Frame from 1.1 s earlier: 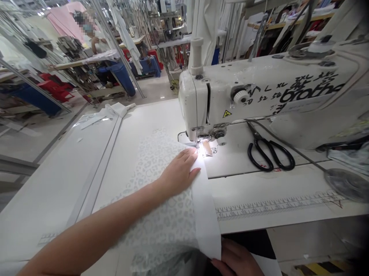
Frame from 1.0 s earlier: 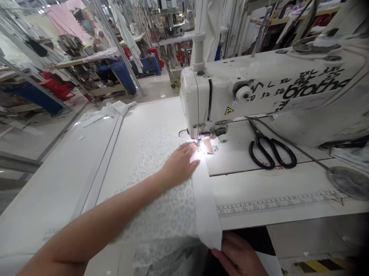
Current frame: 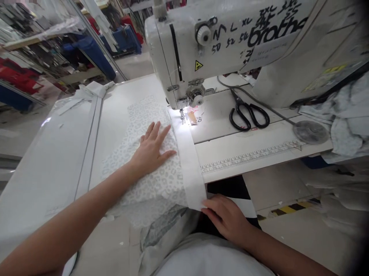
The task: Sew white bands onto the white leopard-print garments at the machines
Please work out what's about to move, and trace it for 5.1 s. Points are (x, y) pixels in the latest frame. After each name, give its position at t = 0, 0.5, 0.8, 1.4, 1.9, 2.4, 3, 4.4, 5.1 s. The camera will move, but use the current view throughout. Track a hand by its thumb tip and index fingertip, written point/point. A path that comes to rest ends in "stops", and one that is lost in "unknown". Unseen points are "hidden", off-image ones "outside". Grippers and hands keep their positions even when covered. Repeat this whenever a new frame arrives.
white leopard-print garment panel: (156, 172) (146, 165) (141, 156) (142, 153) (138, 146) (140, 160) (141, 170) (145, 169) (141, 170)
white fabric band: (193, 172) (191, 176) (187, 168) (188, 161) (181, 149) (186, 158) (188, 167) (191, 169) (195, 178)
left hand: (175, 151)/(172, 130) (188, 171)/(187, 149) (184, 154)/(182, 136) (175, 121)/(174, 110) (182, 185)/(191, 152) (175, 203)/(196, 192) (192, 233)/(202, 223) (207, 252)/(217, 246) (183, 180)/(189, 162)
right hand: (209, 210)/(204, 208) (210, 220)/(203, 220) (200, 184)/(196, 190) (188, 141)/(184, 144) (199, 181)/(189, 182) (215, 197)/(210, 182) (211, 230)/(209, 231) (220, 242)/(223, 254) (228, 254)/(215, 257)

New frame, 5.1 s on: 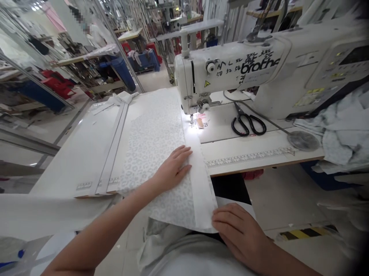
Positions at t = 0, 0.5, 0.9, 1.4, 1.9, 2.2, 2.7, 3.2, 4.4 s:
white leopard-print garment panel: (159, 153) (158, 146) (155, 135) (156, 126) (156, 116) (156, 111) (157, 115) (154, 152) (158, 158)
white fabric band: (199, 165) (196, 159) (191, 140) (189, 127) (182, 112) (179, 105) (180, 108) (145, 124) (142, 127)
left hand: (189, 166)/(195, 153) (192, 169)/(196, 153) (189, 152)/(194, 141) (187, 145)/(192, 138) (186, 137)/(192, 132) (185, 131)/(190, 124) (169, 114)/(170, 110) (148, 156)/(138, 161) (188, 137)/(192, 127)
right hand: (221, 226)/(211, 226) (216, 214)/(206, 217) (206, 178)/(198, 183) (199, 148)/(197, 154) (196, 133)/(193, 135) (196, 132)/(192, 127) (199, 129)/(195, 125) (198, 141)/(192, 130) (197, 138)/(193, 128)

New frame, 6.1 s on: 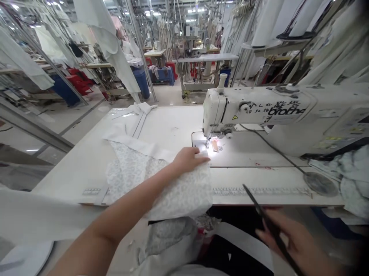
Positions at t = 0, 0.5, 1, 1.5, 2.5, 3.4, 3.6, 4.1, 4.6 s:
white leopard-print garment panel: (155, 178) (138, 196) (146, 199) (148, 198) (142, 181) (151, 191) (152, 200) (154, 197) (156, 197)
white fabric band: (151, 151) (153, 180) (164, 186) (167, 183) (158, 162) (175, 173) (179, 183) (178, 179) (182, 186)
black scissors: (247, 199) (232, 255) (233, 254) (229, 246) (252, 172) (270, 158) stops
left hand: (205, 157)/(198, 159) (211, 222)/(208, 225) (221, 246)/(219, 248) (209, 207)/(204, 207) (202, 170)/(199, 164) (223, 209)/(222, 202) (234, 243)/(229, 231) (217, 227)/(220, 221) (217, 249)/(217, 257)

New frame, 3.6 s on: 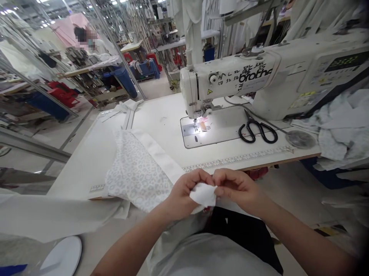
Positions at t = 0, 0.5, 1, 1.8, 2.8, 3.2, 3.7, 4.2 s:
white leopard-print garment panel: (140, 176) (146, 176) (148, 177) outside hidden hidden hidden hidden
white fabric band: (163, 159) (165, 158) (171, 164) hidden hidden hidden hidden hidden
white leopard-print garment panel with label: hidden hidden hidden (189, 240) (168, 184) (180, 172) (182, 163) (173, 161)
white fabric band: (231, 206) (231, 206) (231, 206) (231, 206) (231, 206) (231, 206) (228, 193) (211, 192)
left hand: (214, 195)/(210, 188) (204, 190)/(206, 184) (205, 205)/(207, 213) outside (172, 135)/(172, 131) (190, 141)/(190, 130) (180, 145)/(179, 135) (191, 166)/(208, 171)
right hand: (215, 190)/(218, 190) (209, 197)/(205, 195) (213, 193)/(218, 203) (224, 231)/(226, 234) (194, 224)/(193, 219) (203, 213)/(204, 217) (236, 201)/(235, 197) (210, 227)/(213, 228)

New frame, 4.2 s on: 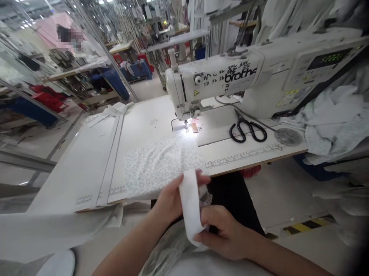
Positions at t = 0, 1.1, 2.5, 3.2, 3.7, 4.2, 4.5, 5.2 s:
white leopard-print garment panel with label: (161, 167) (160, 170) (161, 166) (160, 162) (160, 161) (160, 160) (161, 160) (164, 163)
white fabric band: (191, 205) (196, 178) (196, 175) (195, 170) (195, 170) (195, 169) (193, 165) (192, 166)
left hand: (180, 171)/(198, 175) (184, 135)/(184, 138) (190, 142)/(190, 136) (188, 139)/(188, 130) (187, 139)/(188, 131) (188, 138)/(187, 129) (182, 139)/(179, 127) (158, 148)/(155, 137)
right hand: (200, 235)/(203, 235) (205, 204)/(204, 210) (201, 197)/(200, 202) (201, 193)/(196, 194) (202, 192)/(197, 193) (204, 193)/(199, 193) (204, 197)/(203, 199) (209, 201)/(213, 206)

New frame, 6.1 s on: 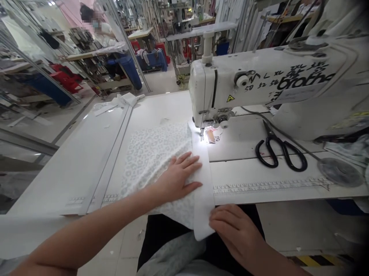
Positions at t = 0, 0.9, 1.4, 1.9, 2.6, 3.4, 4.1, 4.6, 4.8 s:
white leopard-print garment panel with label: (161, 175) (159, 164) (158, 159) (160, 163) (165, 164) (167, 162) (164, 163) (160, 172) (159, 168)
white fabric band: (203, 184) (201, 175) (196, 167) (200, 163) (201, 170) (202, 171) (201, 172) (204, 175) (203, 177)
left hand: (201, 184)/(204, 164) (195, 134)/(194, 124) (159, 153)/(158, 139) (197, 217)/(215, 212) (210, 247)/(216, 245) (211, 256)/(220, 252) (214, 256)/(219, 251) (206, 212)/(212, 203) (202, 201)/(207, 184)
right hand: (219, 225)/(210, 229) (208, 157)/(199, 159) unknown

